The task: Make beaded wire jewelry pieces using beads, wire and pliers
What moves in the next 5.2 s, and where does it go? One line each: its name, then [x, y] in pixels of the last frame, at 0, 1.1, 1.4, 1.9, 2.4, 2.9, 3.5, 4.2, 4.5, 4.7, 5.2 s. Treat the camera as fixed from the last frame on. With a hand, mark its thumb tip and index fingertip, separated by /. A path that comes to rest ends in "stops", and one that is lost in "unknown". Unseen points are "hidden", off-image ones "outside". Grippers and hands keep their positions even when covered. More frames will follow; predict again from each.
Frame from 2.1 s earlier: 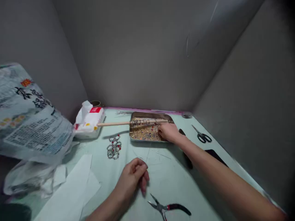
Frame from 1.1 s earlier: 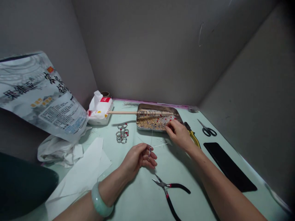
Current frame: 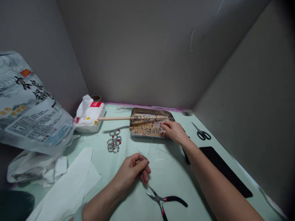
right hand: [162, 125]/[161, 129] [155, 124]/[157, 126] [159, 135]/[162, 140] [160, 140]/[159, 143] [158, 142]/[157, 144] [158, 142]/[158, 143] [156, 149]/[154, 150] [154, 152]/[154, 154] [153, 152]/[153, 156] [153, 151]/[152, 153] [157, 160]/[156, 163]

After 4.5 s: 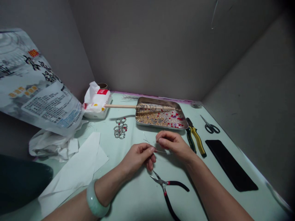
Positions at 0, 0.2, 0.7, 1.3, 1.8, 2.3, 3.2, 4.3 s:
beaded wire piece: [153, 151] [153, 150] [153, 149] [152, 151] [157, 162] [153, 150] [148, 148] [152, 147]
left hand: [157, 147]/[157, 154] [156, 147]/[156, 152] [155, 148]/[156, 152] [151, 154]/[150, 166] [162, 166]/[162, 172] [155, 149]/[156, 154] [148, 141]/[153, 144] [153, 147]/[156, 145]
right hand: [158, 140]/[158, 143] [159, 139]/[157, 141] [162, 147]/[161, 150] [156, 146]/[156, 149] [158, 147]/[154, 149] [166, 140]/[162, 144] [146, 152]/[150, 161] [153, 149]/[153, 163]

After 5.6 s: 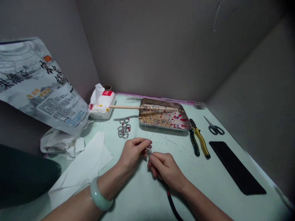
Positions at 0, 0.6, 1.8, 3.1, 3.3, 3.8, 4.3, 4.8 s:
beaded wire piece: [149, 150] [154, 150] [151, 149] [155, 148] stops
left hand: [152, 140]/[152, 144] [156, 144]/[154, 147] [153, 139]/[153, 144] [160, 145]/[156, 152] stops
right hand: [150, 156]/[150, 170] [157, 145]/[158, 153] [151, 155]/[148, 163] [154, 119]/[148, 118] [154, 121]/[151, 122] [166, 119]/[163, 121] [146, 120]/[145, 122] [146, 120]/[146, 121]

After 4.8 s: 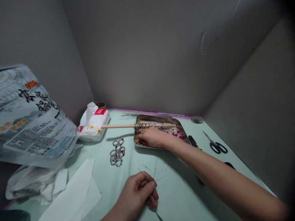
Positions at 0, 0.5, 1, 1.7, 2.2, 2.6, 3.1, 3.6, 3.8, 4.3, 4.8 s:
beaded wire piece: [153, 184] [154, 184] [153, 184] [153, 189] [154, 194] stops
left hand: [160, 180]/[154, 187] [159, 181]/[155, 188] [160, 180]/[154, 187] [159, 184]/[154, 187] [162, 188]/[156, 192] unknown
right hand: [142, 142]/[142, 142] [149, 140]/[150, 141] [143, 143]/[142, 144] [166, 146]/[169, 152] [162, 158]/[160, 161] stops

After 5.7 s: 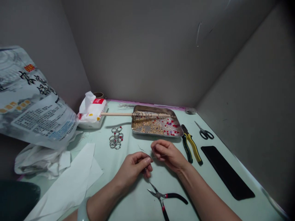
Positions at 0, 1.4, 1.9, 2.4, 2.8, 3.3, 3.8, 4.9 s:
beaded wire piece: [149, 161] [145, 159] [148, 156] [150, 160] [150, 161] [154, 170] [153, 167] [143, 158]
left hand: [154, 158]/[152, 163] [146, 152]/[149, 157] [149, 154]/[152, 158] [150, 160]/[152, 169] [149, 164]/[149, 173] [159, 171]/[160, 181] [155, 167]/[157, 179] [145, 150]/[149, 152]
right hand: [155, 146]/[152, 148] [153, 154]/[151, 156] [154, 153]/[153, 156] [157, 155]/[155, 159] [153, 156]/[151, 161] [157, 154]/[154, 157] [153, 151]/[154, 157] [141, 163]/[140, 168]

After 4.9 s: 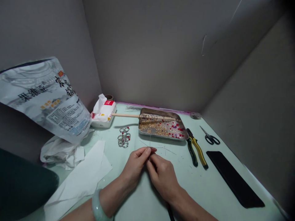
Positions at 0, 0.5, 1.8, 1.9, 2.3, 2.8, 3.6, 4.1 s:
left hand: [152, 148]/[156, 151] [152, 152]/[155, 149] [157, 154]/[157, 160] [158, 155]/[157, 161] [150, 145]/[154, 151] [153, 151]/[155, 152] [151, 148]/[152, 150] [153, 149]/[154, 154]
right hand: [148, 161]/[147, 166] [149, 160]/[147, 176] [158, 150]/[156, 154] [158, 151]/[157, 158] [149, 161]/[150, 171] [149, 161]/[151, 174] [150, 163]/[150, 167] [171, 139]/[171, 148]

